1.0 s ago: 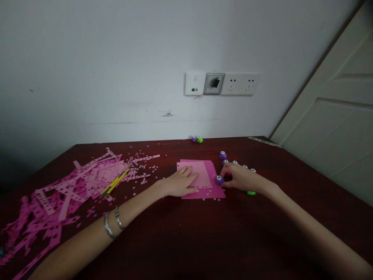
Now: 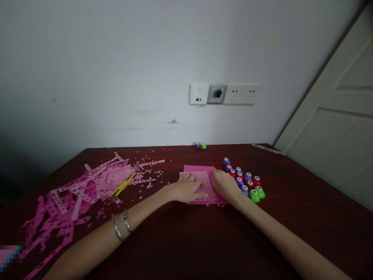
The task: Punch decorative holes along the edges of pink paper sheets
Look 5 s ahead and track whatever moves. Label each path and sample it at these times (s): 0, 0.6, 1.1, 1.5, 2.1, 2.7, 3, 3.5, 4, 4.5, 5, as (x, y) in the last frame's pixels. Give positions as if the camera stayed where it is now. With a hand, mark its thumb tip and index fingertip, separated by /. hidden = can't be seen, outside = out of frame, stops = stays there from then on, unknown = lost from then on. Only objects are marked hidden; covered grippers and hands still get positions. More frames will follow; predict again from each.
purple craft punch: (198, 145) (198, 145) (198, 145) (197, 143) (205, 180) (208, 184) (218, 182) (220, 183) (220, 185) (217, 185) (217, 185)
light pink paper sheet with punched edges: (197, 187) (197, 187) (197, 187) (197, 187) (197, 187) (197, 187) (197, 187) (197, 186) (196, 183) (196, 180) (196, 179)
left hand: (209, 196)/(203, 187) (198, 150)/(194, 148) (199, 147)/(196, 148) (195, 146)/(192, 145) (202, 185)/(202, 180) (205, 189)/(205, 183) (183, 171)/(183, 173) (183, 177)/(181, 173) (182, 172)/(181, 172) stops
right hand: (215, 177)/(213, 176) (215, 177)/(214, 180) (215, 176)/(213, 179) (215, 176)/(214, 179) (216, 176)/(213, 178) (209, 188)/(207, 183) (217, 187)/(215, 183) (222, 189)/(222, 187) (223, 189)/(224, 188) (220, 190)/(219, 187) (220, 191)/(218, 187)

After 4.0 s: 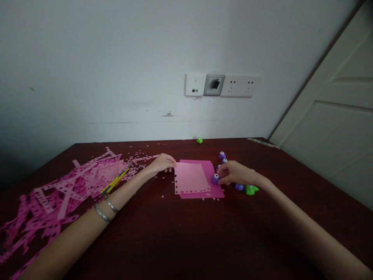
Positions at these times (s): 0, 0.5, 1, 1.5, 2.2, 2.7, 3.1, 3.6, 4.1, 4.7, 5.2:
left hand: (177, 166)/(177, 166) (177, 165)/(176, 165) (177, 166)/(176, 165) (177, 165)/(176, 165) (177, 165)/(176, 164) (176, 165)/(176, 164) (176, 165)/(176, 164) (188, 170)/(188, 158) (198, 187)/(202, 177) (199, 187)/(203, 177) (198, 171)/(199, 172)
right hand: (218, 183)/(219, 182) (216, 184)/(214, 181) (215, 185)/(214, 181) (216, 185)/(214, 181) (215, 184)/(214, 181) (216, 184)/(213, 181) (215, 184)/(213, 180) (214, 185)/(213, 181) (214, 186)/(213, 181) (214, 186)/(213, 182) (214, 174)/(223, 183)

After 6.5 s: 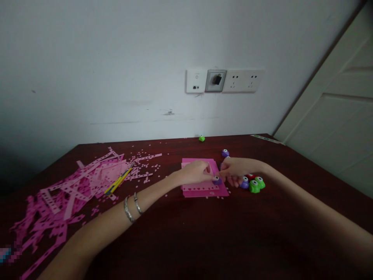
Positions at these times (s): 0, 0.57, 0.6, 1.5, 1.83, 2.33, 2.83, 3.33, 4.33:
purple craft punch: (217, 180) (215, 180) (216, 179) (253, 156) stops
green craft punch: (202, 138) (202, 138) (202, 138) (202, 138) (202, 138) (201, 137) (201, 138) (204, 134) (212, 166)
right hand: (219, 178)/(226, 183) (219, 183)/(215, 180) (219, 183)/(216, 181) (251, 158)/(252, 153) (252, 152)/(253, 149) (243, 152)/(241, 154) (243, 154)/(241, 156) (243, 153)/(240, 154) (218, 172)/(212, 166)

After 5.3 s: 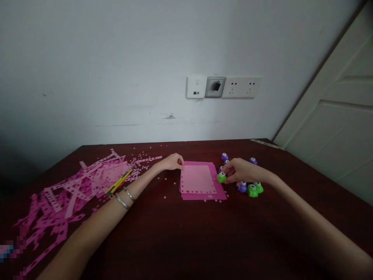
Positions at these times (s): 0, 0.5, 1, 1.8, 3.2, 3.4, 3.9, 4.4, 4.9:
right hand: (225, 184)/(223, 180) (223, 183)/(222, 180) (221, 184)/(219, 181) (220, 185)/(218, 183) (217, 183)/(218, 183) (217, 183)/(218, 183) (218, 178)/(223, 180) (212, 176)/(226, 186) (211, 181)/(223, 187)

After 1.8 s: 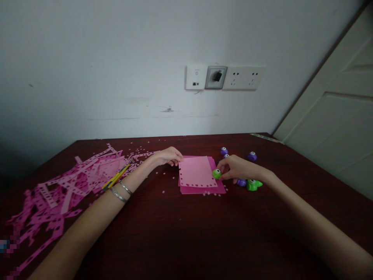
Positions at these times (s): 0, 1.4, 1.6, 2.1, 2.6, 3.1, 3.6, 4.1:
right hand: (219, 179)/(217, 177) (216, 177)/(217, 177) (216, 177)/(217, 177) (218, 172)/(223, 175) (211, 170)/(225, 180) (210, 175)/(222, 181) (210, 176)/(222, 179) (229, 175)/(219, 169)

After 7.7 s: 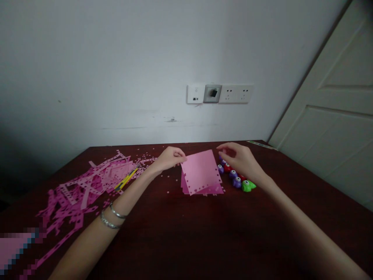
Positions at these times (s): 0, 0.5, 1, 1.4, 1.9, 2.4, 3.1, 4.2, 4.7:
light pink paper sheet with punched edges: (201, 171) (198, 166) (197, 183) (196, 183) (203, 185) (203, 191) (204, 176) (196, 160) (193, 160)
left hand: (187, 160)/(186, 160) (190, 152)/(192, 150) (196, 163)/(199, 161) (197, 167)/(201, 164) (199, 169)/(200, 171) (199, 174)/(200, 176) (159, 164)/(159, 166) (185, 160)/(185, 162) (183, 159)/(183, 161)
right hand: (220, 154)/(215, 151) (202, 166)/(198, 165) (207, 168)/(202, 168) (207, 171)/(204, 174) (207, 171)/(206, 175) (204, 172)/(203, 179) (213, 164)/(209, 167) (219, 158)/(212, 150) (211, 168)/(209, 167)

